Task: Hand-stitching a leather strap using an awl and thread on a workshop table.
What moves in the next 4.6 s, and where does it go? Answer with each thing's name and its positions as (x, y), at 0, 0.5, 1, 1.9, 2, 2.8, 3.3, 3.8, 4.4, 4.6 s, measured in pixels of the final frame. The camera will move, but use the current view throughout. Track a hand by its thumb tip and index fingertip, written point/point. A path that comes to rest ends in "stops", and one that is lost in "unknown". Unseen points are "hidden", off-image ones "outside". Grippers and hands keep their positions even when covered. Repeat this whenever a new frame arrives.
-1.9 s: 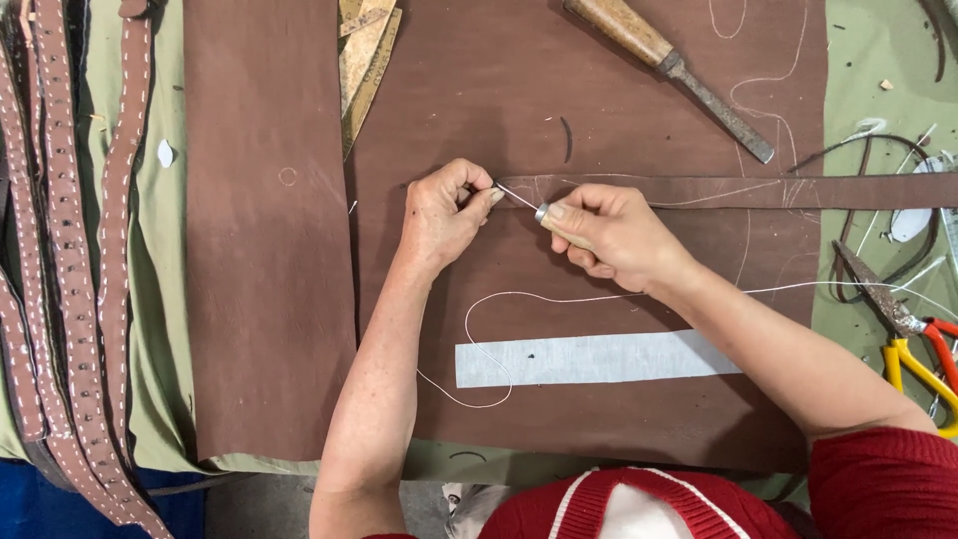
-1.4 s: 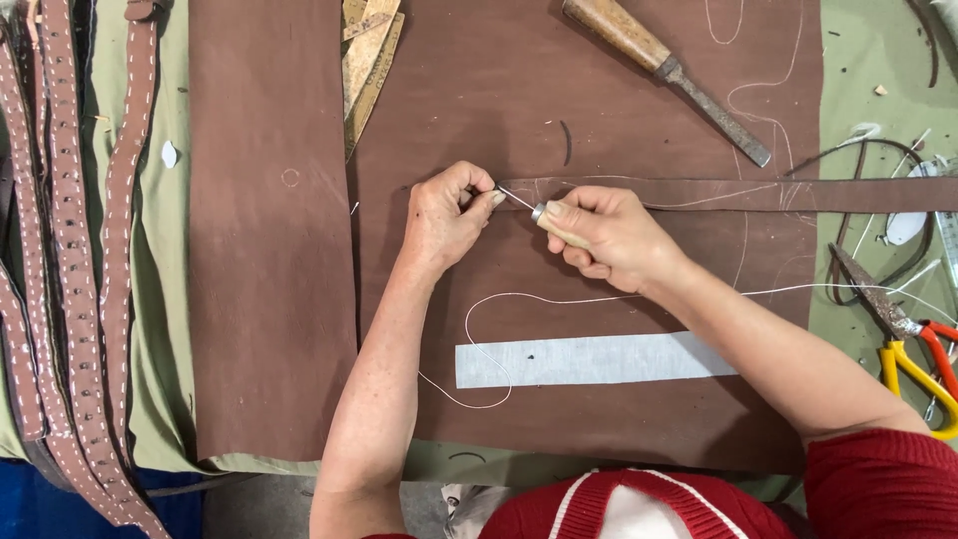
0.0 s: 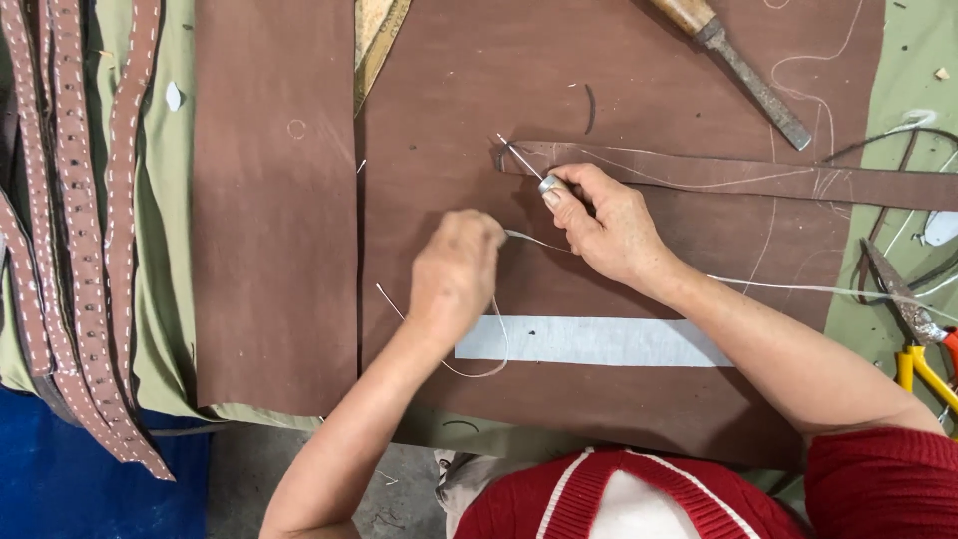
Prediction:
long white thread: (557, 249) (531, 200) (487, 129) (300, 91) (320, 84) (507, 6) outside outside stops
left hand: (496, 236)/(492, 232) (493, 127)/(504, 115) (396, 59)/(422, 46) (421, 42)/(441, 41) (421, 60)/(439, 60) outside (512, 40)/(527, 9) (546, 72)/(572, 48) (464, 136)/(472, 161) (485, 127)/(494, 164)

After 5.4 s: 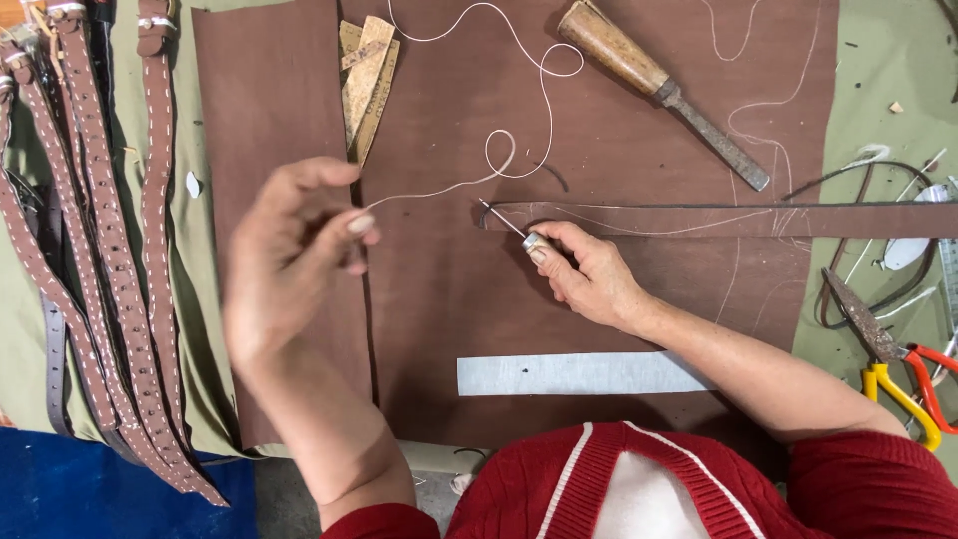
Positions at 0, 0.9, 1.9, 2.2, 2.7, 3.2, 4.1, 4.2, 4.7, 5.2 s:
long white thread: (542, 78) (552, 103) (553, 109) stops
left hand: (359, 212)/(350, 172) (485, 217)/(497, 197) (489, 221)/(504, 193) (489, 223)/(504, 196) (481, 218)/(488, 202) (444, 196)/(450, 201) (470, 212)/(470, 200) (476, 217)/(475, 204) (464, 215)/(469, 217) (453, 212)/(459, 215)

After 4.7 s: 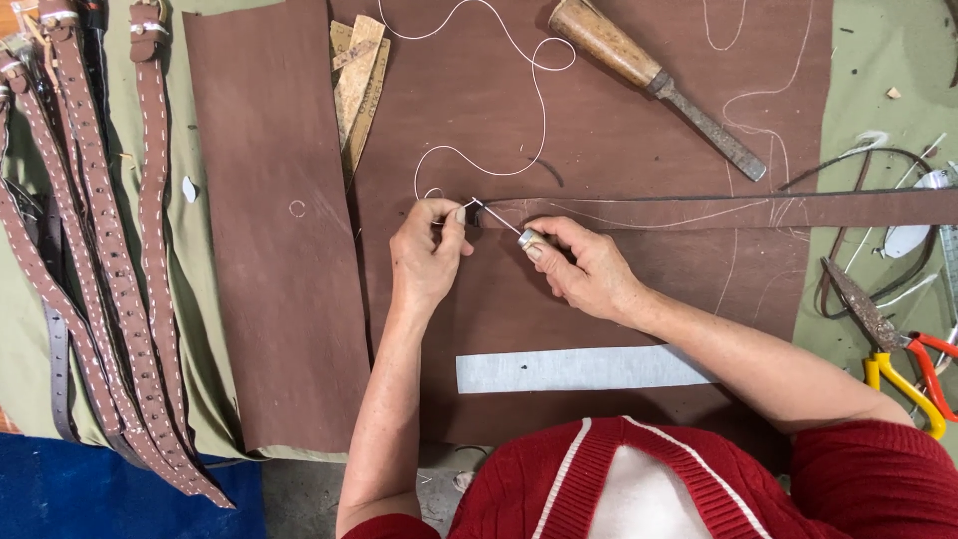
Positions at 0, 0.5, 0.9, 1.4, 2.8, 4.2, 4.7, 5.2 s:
left hand: (456, 214)/(462, 216) (445, 211)/(452, 214) (459, 213)/(464, 198) (467, 217)/(470, 206) (454, 227)/(454, 232) (479, 220)/(478, 209) (481, 219)/(483, 218) (475, 220)/(478, 218)

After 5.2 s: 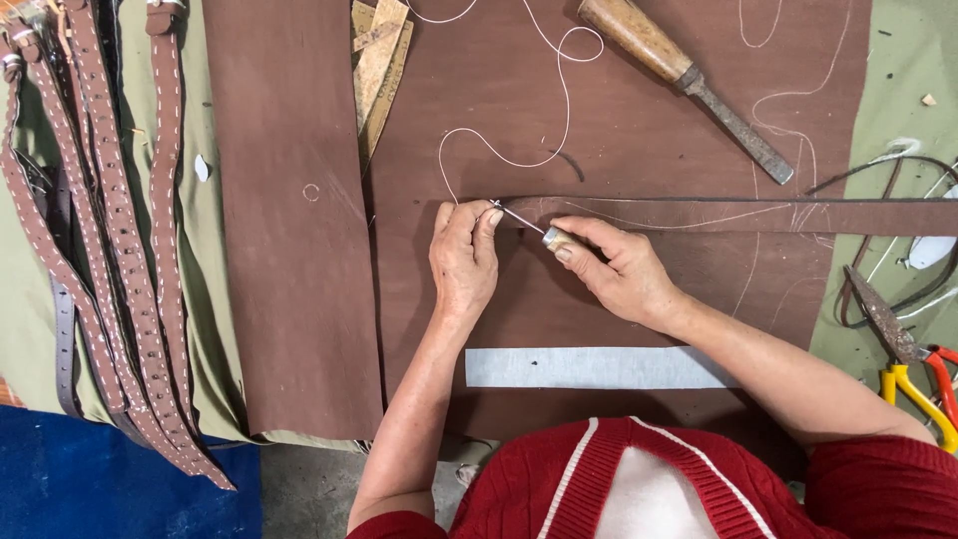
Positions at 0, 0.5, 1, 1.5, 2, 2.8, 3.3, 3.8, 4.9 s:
left hand: (492, 211)/(495, 210) (494, 212)/(497, 216) (496, 211)/(497, 218) (496, 209)/(497, 217) (506, 202)/(510, 208) (502, 204)/(507, 201) (469, 209)/(481, 220) (463, 202)/(474, 208) (504, 214)/(504, 219)
right hand: (560, 247)/(551, 221) (566, 249)/(555, 227) (567, 251)/(556, 228) (568, 248)/(556, 228) (579, 231)/(562, 217) (580, 223)/(562, 216) (582, 221)/(564, 215) (570, 233)/(555, 227) (570, 240)/(556, 232)

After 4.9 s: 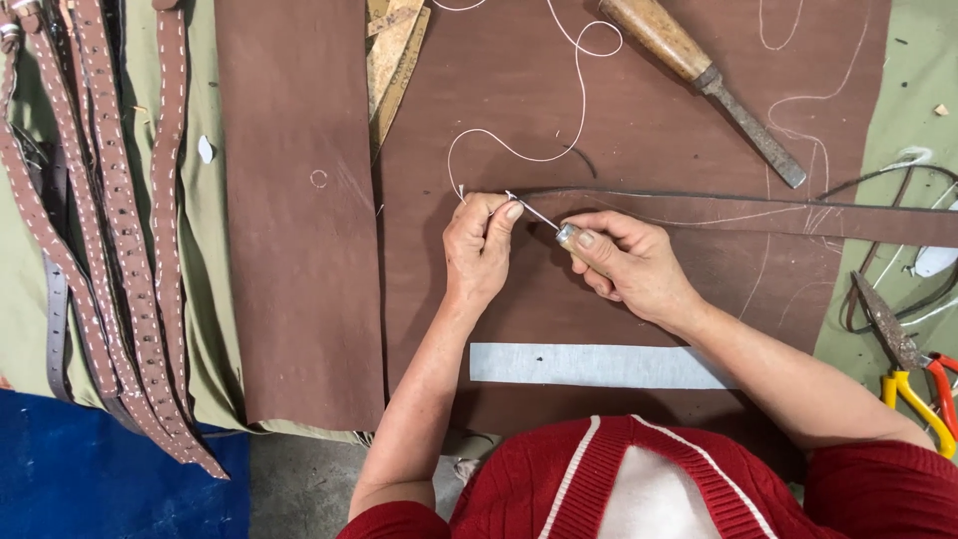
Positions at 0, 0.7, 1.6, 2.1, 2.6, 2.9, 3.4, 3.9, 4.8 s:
wooden-handled stitching awl: (566, 234) (567, 238) (574, 243) (577, 243) (570, 247) (575, 239) (566, 252) (576, 251) (574, 251)
long unstitched brown leather strap: (733, 214) (727, 219) (730, 226) (731, 228) (734, 228) stops
right hand: (581, 235)/(566, 227) (576, 248)/(571, 221) (596, 233)/(572, 238) (592, 245)/(583, 235) (585, 239)/(571, 260) (575, 256)/(584, 231) (572, 261)/(573, 260) (589, 240)/(587, 265) (594, 239)/(568, 252)

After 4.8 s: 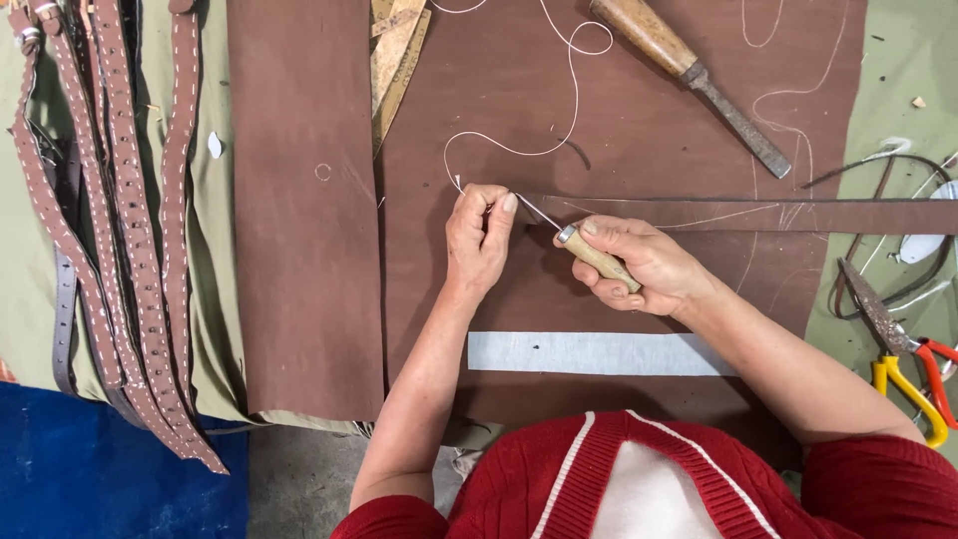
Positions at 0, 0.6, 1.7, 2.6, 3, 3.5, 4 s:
right hand: (587, 224)/(563, 238) (578, 232)/(563, 231) (574, 242)/(561, 256) (574, 247)/(577, 242) (574, 244)/(570, 232) (579, 247)/(575, 227) (589, 253)/(591, 241)

